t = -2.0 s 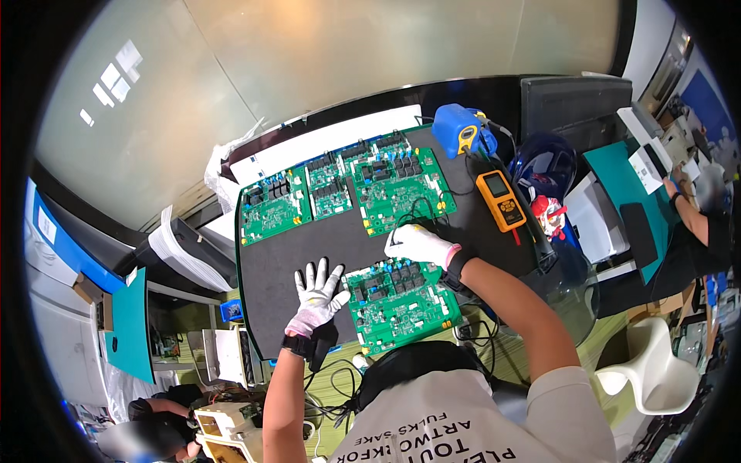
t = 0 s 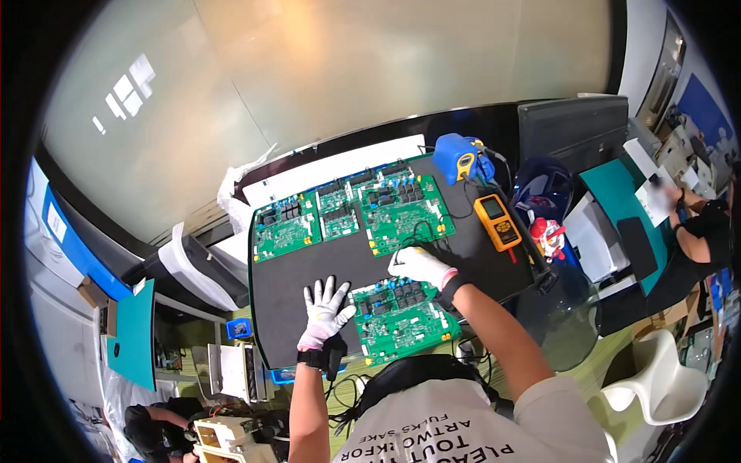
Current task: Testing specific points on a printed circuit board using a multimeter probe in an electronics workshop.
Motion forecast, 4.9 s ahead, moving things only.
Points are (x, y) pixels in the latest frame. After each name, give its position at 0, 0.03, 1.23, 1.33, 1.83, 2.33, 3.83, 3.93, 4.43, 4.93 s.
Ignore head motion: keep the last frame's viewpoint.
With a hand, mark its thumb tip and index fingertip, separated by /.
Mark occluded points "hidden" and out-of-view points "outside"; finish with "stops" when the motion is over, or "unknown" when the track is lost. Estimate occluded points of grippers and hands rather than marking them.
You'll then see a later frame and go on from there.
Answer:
black test probe with cable: (396, 258) (396, 258) (403, 255) (407, 252) (404, 256) (405, 255) (408, 255) (409, 255) (407, 255) (413, 252)
right hand: (393, 270)/(398, 270) (393, 270)/(398, 271) (398, 266)/(403, 268) (401, 263)/(405, 266) (400, 266)/(406, 269) (400, 265)/(404, 267) (405, 266)/(409, 267) (405, 265)/(409, 266) (403, 266)/(406, 265) (408, 261)/(412, 263)

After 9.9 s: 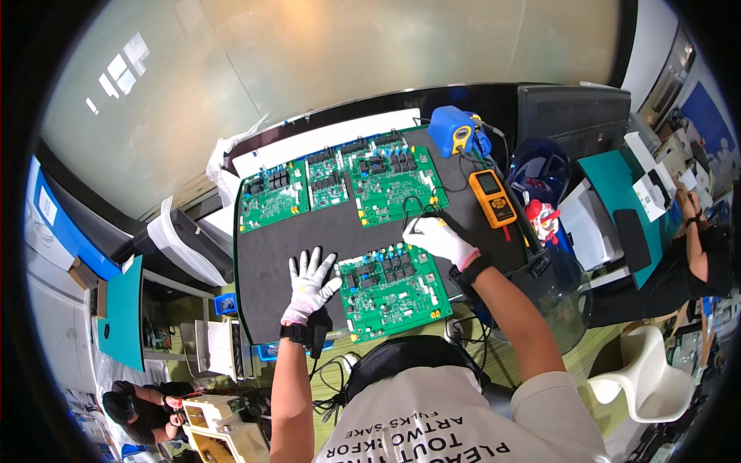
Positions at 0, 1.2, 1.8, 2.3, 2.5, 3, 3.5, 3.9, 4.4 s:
black test probe with cable: (415, 226) (424, 262) stops
right hand: (408, 238)/(408, 238) (419, 275)/(420, 271) stops

